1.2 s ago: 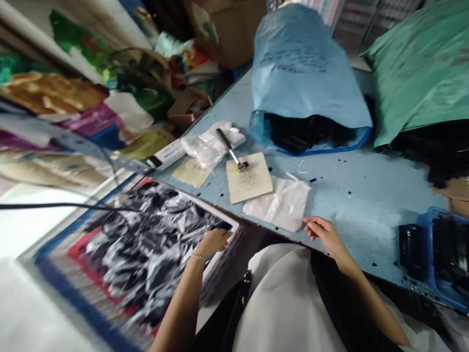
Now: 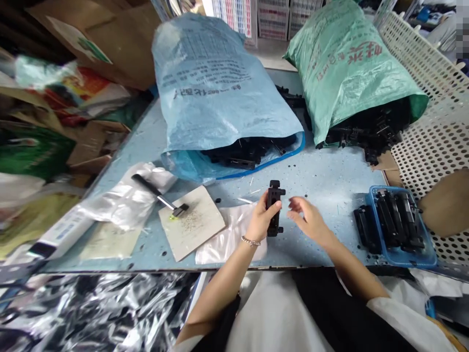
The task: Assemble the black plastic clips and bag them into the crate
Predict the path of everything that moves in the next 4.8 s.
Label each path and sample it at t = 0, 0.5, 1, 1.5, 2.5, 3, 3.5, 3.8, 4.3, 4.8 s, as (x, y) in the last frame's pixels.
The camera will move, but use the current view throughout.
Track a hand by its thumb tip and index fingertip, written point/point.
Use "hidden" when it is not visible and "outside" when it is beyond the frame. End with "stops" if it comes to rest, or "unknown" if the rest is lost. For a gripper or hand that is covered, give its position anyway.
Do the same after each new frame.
black plastic clip: hidden hidden (259, 213) (266, 211) (282, 226) (304, 237) stops
black plastic clip: hidden hidden hidden hidden hidden (275, 162) (274, 205) (268, 203) (296, 225) (292, 233)
right hand: (285, 214)/(284, 202) (281, 227)/(280, 218) (284, 227)/(278, 230) (284, 216)/(285, 229) (280, 178)/(282, 181) (282, 181)/(284, 185) (282, 186)/(285, 193) (277, 226)/(284, 225) (280, 139)/(278, 143) (284, 204)/(281, 194)

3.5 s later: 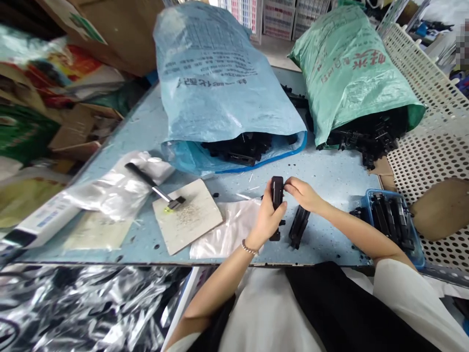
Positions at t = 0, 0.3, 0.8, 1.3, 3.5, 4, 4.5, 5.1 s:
black plastic clip: (277, 200) (270, 198) (295, 222) (291, 229) hidden hidden hidden hidden
black plastic clip: hidden hidden hidden hidden (269, 205) (259, 202) (270, 221) hidden
left hand: (285, 200)/(273, 181) (275, 190)/(274, 184) (289, 213)/(288, 197) (276, 177)/(266, 167) (272, 195)/(266, 185) (260, 190)/(257, 189) (270, 206)/(265, 193) (279, 191)/(283, 191)
right hand: (284, 183)/(285, 190) (276, 222)/(283, 222) (282, 136)/(280, 140) (284, 201)/(281, 191) (280, 188)/(280, 194) (269, 203)/(274, 204) (274, 142)/(272, 147) (291, 200)/(289, 196)

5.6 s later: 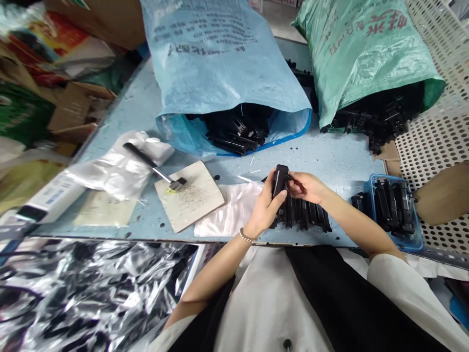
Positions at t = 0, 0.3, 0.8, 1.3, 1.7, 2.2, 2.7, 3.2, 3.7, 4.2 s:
black plastic clip: (279, 191) (281, 192) (272, 190) (273, 196) (278, 195) (279, 207) (271, 220) (276, 226) (271, 220) (263, 203)
left hand: (285, 191)/(274, 171) (287, 190)/(277, 172) (274, 179)/(276, 178) (277, 190)/(274, 182) (286, 193)/(269, 178) (284, 212)/(273, 190) (278, 231)/(267, 204) (278, 231)/(272, 207) (271, 223)/(268, 201) (264, 206)/(262, 184)
right hand: (288, 170)/(292, 186) (289, 179)/(293, 183) (282, 211)/(283, 210) (282, 222)/(287, 217) (308, 203)/(305, 189) (290, 203)/(288, 194) (280, 215)/(288, 220) (288, 217)/(296, 228) (279, 216)/(288, 222) (276, 189)/(282, 201)

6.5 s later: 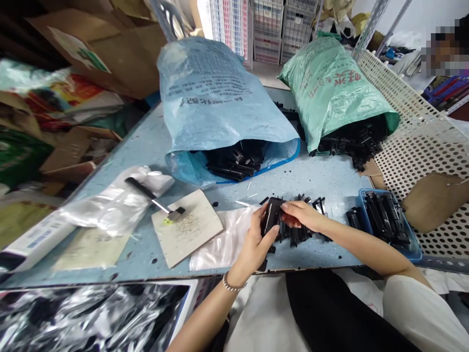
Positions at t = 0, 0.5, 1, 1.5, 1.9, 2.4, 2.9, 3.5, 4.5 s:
black plastic clip: (271, 221) (267, 226) (267, 225) (266, 227) (265, 225) (262, 222) (282, 215) (263, 209) (267, 206)
left hand: (274, 226)/(266, 203) (271, 219)/(265, 204) (272, 216)/(265, 205) (270, 217)/(265, 207) (268, 215)/(262, 205) (265, 215)/(254, 202) (257, 234)/(255, 239) (235, 241)/(241, 240) (248, 235)/(245, 242)
right hand: (281, 205)/(281, 218) (278, 211)/(280, 209) (276, 211)/(279, 210) (276, 210)/(278, 213) (278, 206)/(276, 206) (270, 209)/(271, 211) (286, 233)/(284, 233) (262, 228)/(261, 223) (271, 220)/(264, 225)

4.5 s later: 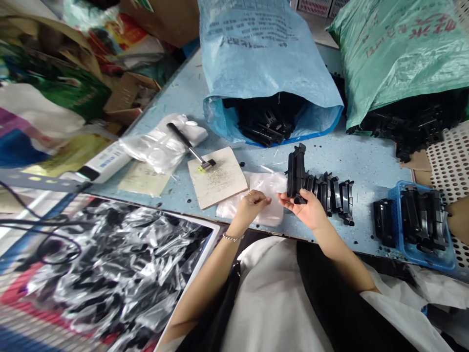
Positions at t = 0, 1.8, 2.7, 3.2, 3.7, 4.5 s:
black plastic clip pair: hidden (305, 192) (293, 207) (278, 206) hidden hidden
black plastic clip pair: hidden hidden (319, 197) (319, 197) (319, 196) (306, 202)
small clear plastic bag: hidden (254, 199) (262, 197) (272, 200) hidden hidden
small clear plastic bag: hidden hidden hidden hidden (255, 198) (265, 196)
left hand: (270, 199)/(265, 205) (208, 217)/(207, 220) (259, 199)/(268, 188) (282, 235)/(296, 214) unknown
right hand: (298, 189)/(289, 192) (301, 201)/(313, 200) (291, 213)/(290, 223) (280, 214)/(283, 218) (322, 202)/(325, 201) (305, 213)/(306, 216)

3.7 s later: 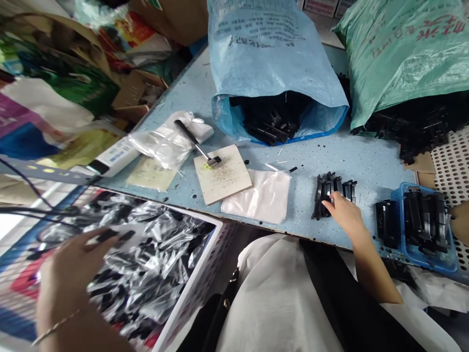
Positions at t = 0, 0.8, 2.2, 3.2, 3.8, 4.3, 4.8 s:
black plastic clip: (350, 192) (350, 192) (350, 192) (350, 192) (350, 192) (351, 198) (334, 197)
black plastic clip pair: (322, 196) (311, 200) (181, 233) hidden hidden hidden hidden
black plastic clip pair: (338, 187) (338, 187) (338, 201) (295, 207) (285, 201) hidden hidden
small clear plastic bag: (259, 196) (269, 194) (182, 233) hidden hidden hidden hidden
small clear plastic bag: hidden hidden (260, 196) (270, 191) (276, 194) hidden hidden
right hand: (325, 202)/(329, 201) (309, 212)/(310, 215) (339, 203)/(343, 204) (305, 223)/(298, 222) (288, 220)/(286, 216) (342, 192)/(345, 186) (332, 206)/(334, 199)

